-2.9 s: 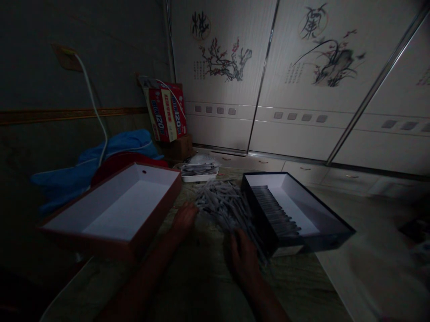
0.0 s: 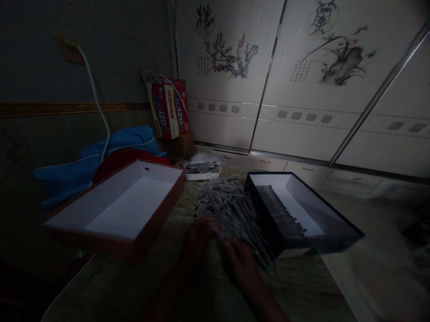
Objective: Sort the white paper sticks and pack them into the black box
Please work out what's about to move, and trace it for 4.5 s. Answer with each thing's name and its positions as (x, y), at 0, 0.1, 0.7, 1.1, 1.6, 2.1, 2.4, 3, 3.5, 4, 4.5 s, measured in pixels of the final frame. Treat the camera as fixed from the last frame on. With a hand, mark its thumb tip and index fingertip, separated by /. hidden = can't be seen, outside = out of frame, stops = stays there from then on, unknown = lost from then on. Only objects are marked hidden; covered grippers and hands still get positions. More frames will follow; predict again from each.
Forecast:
translucent white stick (pen): (221, 236) (225, 232) (302, 203) (291, 215) hidden hidden hidden hidden hidden hidden hidden
translucent white stick (pen): hidden hidden hidden hidden hidden hidden hidden (229, 223) (212, 226) (209, 224) (207, 221)
left hand: (214, 225)/(216, 223) (213, 223)/(214, 214) (202, 218)/(205, 218) (204, 219)/(205, 218) (202, 219)/(204, 219) (195, 219)/(198, 220) (198, 220)/(201, 221) (204, 222)/(205, 222) (212, 226)/(214, 227) unknown
right hand: (229, 243)/(225, 257) (233, 240)/(227, 249) (311, 209)/(305, 206) (300, 224)/(299, 229) (299, 210)/(293, 207) (245, 247)/(240, 246) (239, 230)/(237, 230) (239, 230)/(236, 232) (240, 242)/(236, 244) (251, 260)/(245, 258) (243, 231)/(242, 238)

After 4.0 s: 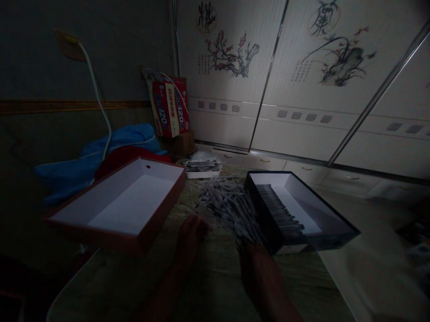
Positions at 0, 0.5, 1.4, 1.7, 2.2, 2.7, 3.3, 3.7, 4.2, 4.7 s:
translucent white stick (pen): (209, 221) (207, 218) (209, 220) (207, 219) (201, 217) (198, 218) (214, 222) (216, 224) stops
right hand: (248, 255)/(243, 253) (241, 228)/(240, 234) (234, 235)/(232, 233) (233, 234)/(230, 232) (228, 237)/(224, 236) (208, 238)/(203, 238) (234, 235)/(230, 235) (233, 238)/(231, 237) (233, 237)/(233, 234) (235, 236)/(231, 238)

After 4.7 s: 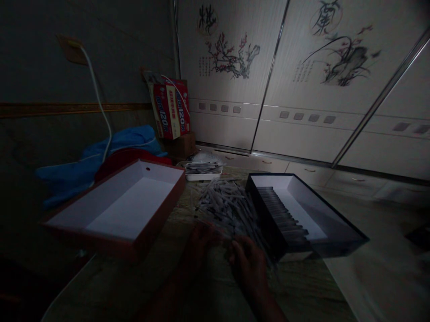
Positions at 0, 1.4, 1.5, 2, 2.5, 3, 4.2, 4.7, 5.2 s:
translucent white stick (pen): (217, 229) (218, 232) (218, 232) (217, 231) (216, 231) (216, 232) (218, 233) (221, 237) (245, 237)
left hand: (213, 227)/(213, 228) (214, 226)/(215, 230) (214, 226)/(215, 230) (217, 229)/(216, 231) (217, 229)/(217, 231) (216, 229)/(216, 230) (217, 229)/(217, 231) (222, 237)/(221, 236) (222, 225)/(225, 220)
right hand: (235, 242)/(231, 244) (230, 246)/(228, 239) (230, 246)/(229, 240) (235, 244)/(232, 255) (235, 243)/(232, 255) (235, 244)/(231, 252) (236, 244)/(231, 253) (233, 247)/(227, 245) (249, 238)/(244, 240)

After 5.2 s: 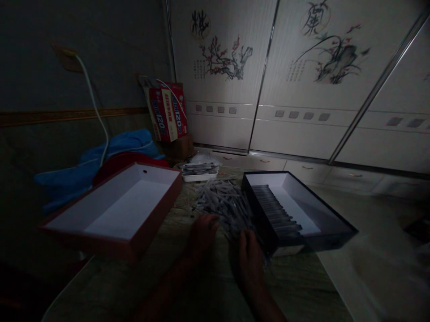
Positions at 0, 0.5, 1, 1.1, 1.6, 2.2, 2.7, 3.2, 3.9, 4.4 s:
translucent white stick (pen): (239, 233) (241, 233) (225, 232) (216, 233) (214, 238) (213, 233) (213, 235) (214, 234) (285, 207) hidden
left hand: (216, 223)/(220, 219) (224, 216)/(228, 217) (203, 218)/(201, 211) (199, 221)/(199, 215) (204, 223)/(204, 221) (207, 225)/(209, 224) (207, 224)/(210, 225) (207, 224)/(209, 223) (206, 221)/(208, 218) (206, 221)/(208, 219)
right hand: (242, 235)/(238, 237) (246, 233)/(242, 231) (232, 241)/(227, 241) (227, 245)/(223, 249) (222, 249)/(219, 252) (220, 252)/(221, 255) (218, 250)/(214, 255) (220, 242)/(218, 256) (299, 213)/(295, 213) unknown

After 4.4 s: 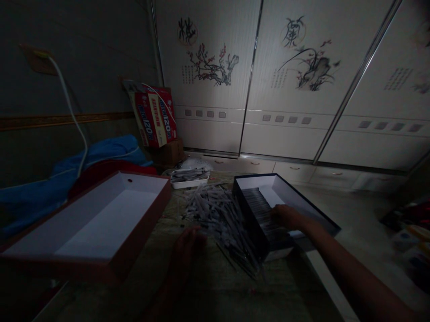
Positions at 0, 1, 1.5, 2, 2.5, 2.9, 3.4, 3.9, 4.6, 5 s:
translucent white stick (pen): hidden hidden (234, 227) (206, 239) (194, 236) (195, 233) (192, 233) (187, 234) (184, 228) (209, 238)
left hand: (196, 231)/(199, 228) (184, 231)/(186, 230) (183, 232)/(185, 231) (207, 243)/(209, 241) (191, 232)/(192, 231) (195, 232)/(195, 230) (191, 231)/(192, 232) (183, 229)/(182, 229) (186, 229)/(186, 229) (209, 250)/(216, 245)

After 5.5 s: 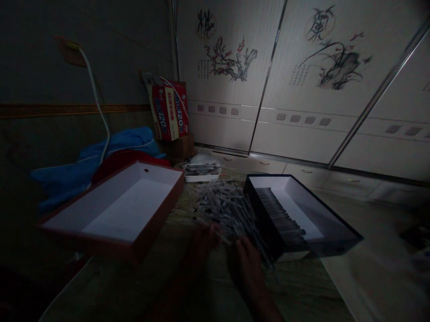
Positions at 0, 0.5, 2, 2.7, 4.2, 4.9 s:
translucent white stick (pen): (215, 233) (208, 229) (206, 223) (204, 223) (214, 226) (215, 225)
left hand: (214, 226)/(218, 229) (199, 218)/(203, 224) (199, 224)/(198, 222) (200, 222)/(199, 222) (212, 223)/(211, 225) (214, 225)/(214, 226)
right hand: (237, 242)/(233, 250) (231, 251)/(226, 255) (238, 237)/(235, 236) (231, 226)/(229, 227) (231, 237)/(230, 233) (233, 236)/(230, 242)

